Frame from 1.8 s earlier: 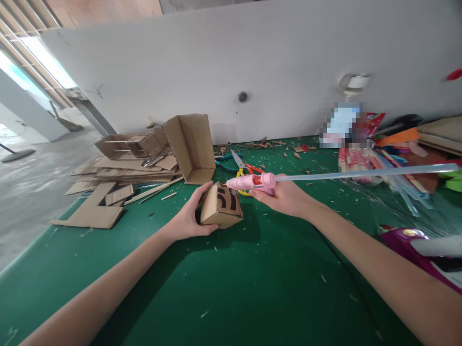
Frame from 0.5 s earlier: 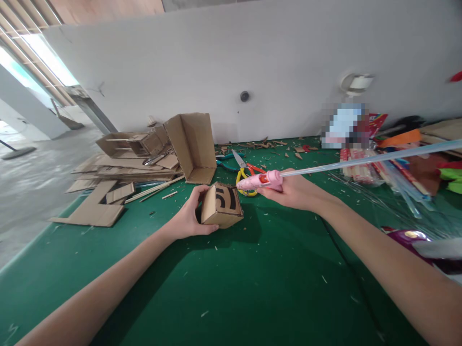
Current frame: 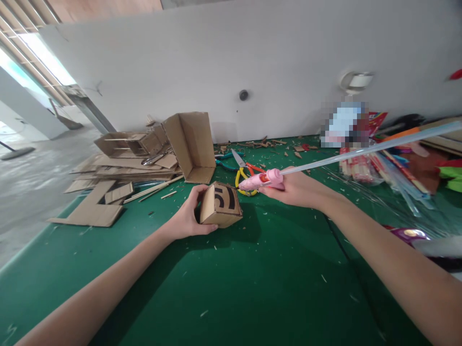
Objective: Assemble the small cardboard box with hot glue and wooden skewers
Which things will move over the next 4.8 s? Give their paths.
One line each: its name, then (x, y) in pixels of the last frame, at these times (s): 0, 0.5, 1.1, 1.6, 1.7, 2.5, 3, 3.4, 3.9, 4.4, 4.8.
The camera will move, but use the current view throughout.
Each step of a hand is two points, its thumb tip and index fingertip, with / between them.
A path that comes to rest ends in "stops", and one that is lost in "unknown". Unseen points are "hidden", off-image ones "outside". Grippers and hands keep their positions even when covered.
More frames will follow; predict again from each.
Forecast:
small cardboard box: (221, 206) (222, 205) (216, 199) (215, 199) stops
pink hot glue gun: (263, 180) (276, 168) (269, 159) (274, 152) (283, 148) (255, 215) (257, 213) (257, 212) (259, 208) (260, 209) (254, 212)
left hand: (217, 227)/(211, 190) (218, 228)/(212, 189) (217, 218)/(207, 176) (216, 220)/(189, 169) (215, 217)/(192, 173) (214, 213)/(215, 180) stops
right hand: (263, 192)/(264, 195) (270, 178)/(279, 183) (256, 172)/(260, 176) (265, 161)/(266, 173) (275, 157)/(271, 166) (254, 227)/(258, 231) (256, 226)/(242, 220) (256, 225)/(235, 218) (258, 219)/(262, 224) (258, 220)/(265, 226) (252, 224)/(247, 223)

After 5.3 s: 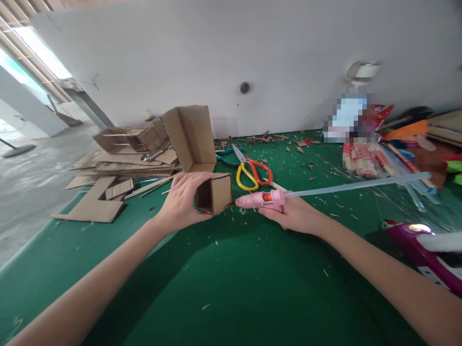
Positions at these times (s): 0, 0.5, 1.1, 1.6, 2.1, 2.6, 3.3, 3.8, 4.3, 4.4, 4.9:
pink hot glue gun: (263, 200) (266, 188) (264, 195) (262, 202) (254, 210) (261, 201) (272, 193) (282, 187) (285, 199) (283, 205) (256, 228)
left hand: (216, 208)/(214, 176) (216, 208)/(215, 177) (218, 209)/(212, 176) (217, 208)/(211, 176) (213, 208)/(212, 177) (214, 209)/(211, 171) (205, 207)/(206, 161) (209, 210)/(203, 169) (204, 206)/(200, 166) (203, 205)/(199, 165) (204, 205)/(204, 167)
right hand: (261, 212)/(280, 221) (261, 198)/(265, 205) (261, 205)/(255, 204) (262, 214)/(263, 219) (252, 222)/(260, 227) (261, 213)/(268, 219) (266, 204)/(277, 214) (272, 197)/(277, 211) (274, 212)/(280, 220) (273, 218)/(284, 227) (250, 236)/(257, 228)

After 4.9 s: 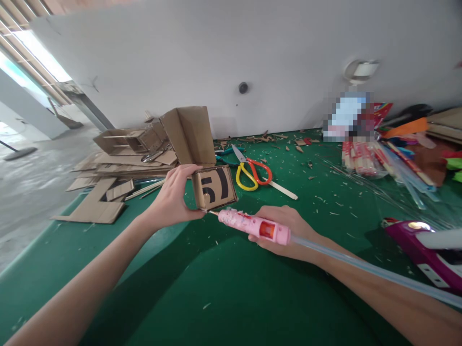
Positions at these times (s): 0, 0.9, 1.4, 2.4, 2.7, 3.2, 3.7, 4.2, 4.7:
small cardboard box: (214, 187) (214, 189) (213, 189) (211, 189) (213, 189) (211, 187) (199, 186) (211, 192) (220, 192)
pink hot glue gun: (255, 227) (253, 217) (256, 213) (262, 209) (253, 219) (263, 205) (285, 179) (285, 177) (268, 174)
left hand: (203, 206)/(203, 168) (204, 206)/(204, 171) (204, 206)/(203, 173) (204, 205)/(203, 172) (205, 206)/(204, 171) (204, 204)/(201, 168) (204, 203)/(182, 148) (208, 214)/(187, 159) (216, 214)/(197, 161)
right hand: (249, 235)/(256, 227) (248, 227)/(265, 227) (253, 223)/(270, 223) (258, 218)/(268, 221) (250, 229)/(253, 225) (259, 213)/(273, 217) (276, 186)/(271, 197) (278, 182)/(269, 190) (259, 187)/(264, 198)

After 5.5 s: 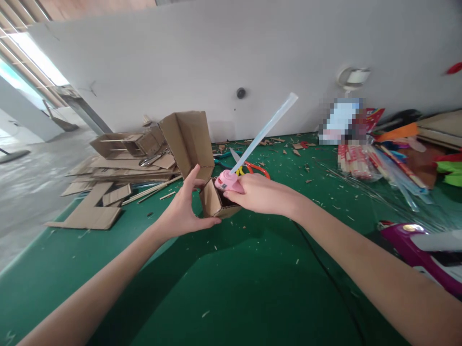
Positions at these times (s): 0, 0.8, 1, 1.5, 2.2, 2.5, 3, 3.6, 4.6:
small cardboard box: (218, 200) (224, 204) (226, 205) (226, 207) (225, 208) (225, 208) (225, 209) (221, 212) (218, 212)
pink hot glue gun: (228, 183) (231, 183) (232, 182) (233, 183) (232, 184) (231, 184) (235, 183) (240, 184) (246, 183)
left hand: (218, 219)/(199, 165) (216, 220)/(204, 169) (218, 220)/(204, 169) (218, 221)/(206, 171) (217, 220)/(208, 173) (218, 220)/(209, 172) (216, 223)/(210, 174) (212, 222)/(209, 175) (208, 221)/(210, 177)
right hand: (228, 195)/(237, 202) (228, 188)/(243, 206) (226, 181)/(243, 204) (227, 182)/(246, 209) (230, 185)/(242, 207) (234, 191)/(245, 208) (233, 187)/(250, 208) (240, 194)/(262, 204) (248, 193)/(267, 202)

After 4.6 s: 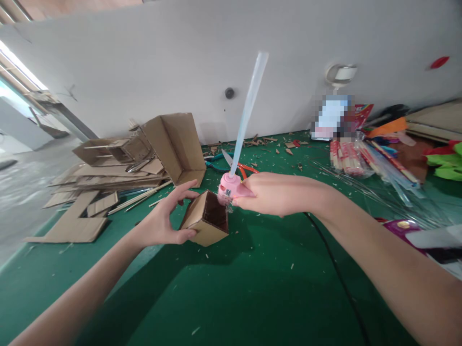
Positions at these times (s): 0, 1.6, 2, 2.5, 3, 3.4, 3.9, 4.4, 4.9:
small cardboard box: (206, 219) (186, 222) (188, 225) (187, 231) (185, 235) (183, 240) (185, 240) (191, 242) (190, 241)
pink hot glue gun: (232, 187) (225, 184) (211, 199) (205, 209) (201, 215) (200, 218) (201, 219) (207, 218) (213, 214)
left hand: (195, 229)/(197, 182) (160, 205)/(191, 181) (160, 209)/(194, 184) (165, 215)/(198, 187) (166, 217)/(198, 189) (163, 222)/(198, 191) (162, 225)/(200, 195) (167, 232)/(206, 197) (164, 231)/(205, 197)
right hand: (234, 199)/(255, 207) (231, 206)/(243, 210) (216, 218)/(233, 223) (213, 224)/(237, 236) (212, 228)/(221, 236) (212, 234)/(229, 246) (215, 234)/(233, 247) (216, 234)/(239, 239) (223, 233)/(244, 239)

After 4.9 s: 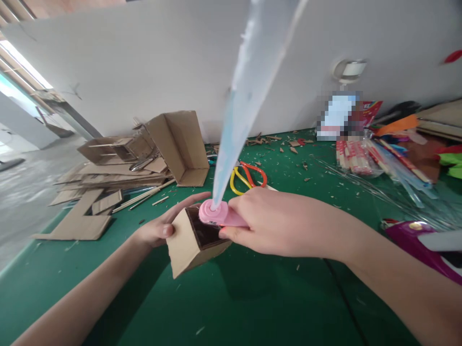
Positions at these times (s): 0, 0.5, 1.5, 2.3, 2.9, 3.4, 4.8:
small cardboard box: (195, 240) (196, 239) (197, 230) (198, 221) (203, 217) (204, 229) (200, 192)
pink hot glue gun: (218, 213) (224, 206) (232, 182) (229, 180) (225, 185) (242, 147) (218, 193)
left hand: (169, 230)/(209, 196) (164, 231)/(208, 196) (167, 223)/(205, 194) (170, 213)/(199, 186) (182, 210)/(200, 188) (183, 242)/(203, 189) (200, 208)/(186, 186)
right hand: (229, 234)/(251, 240) (236, 223)/(256, 228) (236, 204)/(250, 209) (230, 196)/(250, 206) (227, 200)/(248, 204) (235, 162)/(250, 178) (219, 207)/(246, 219)

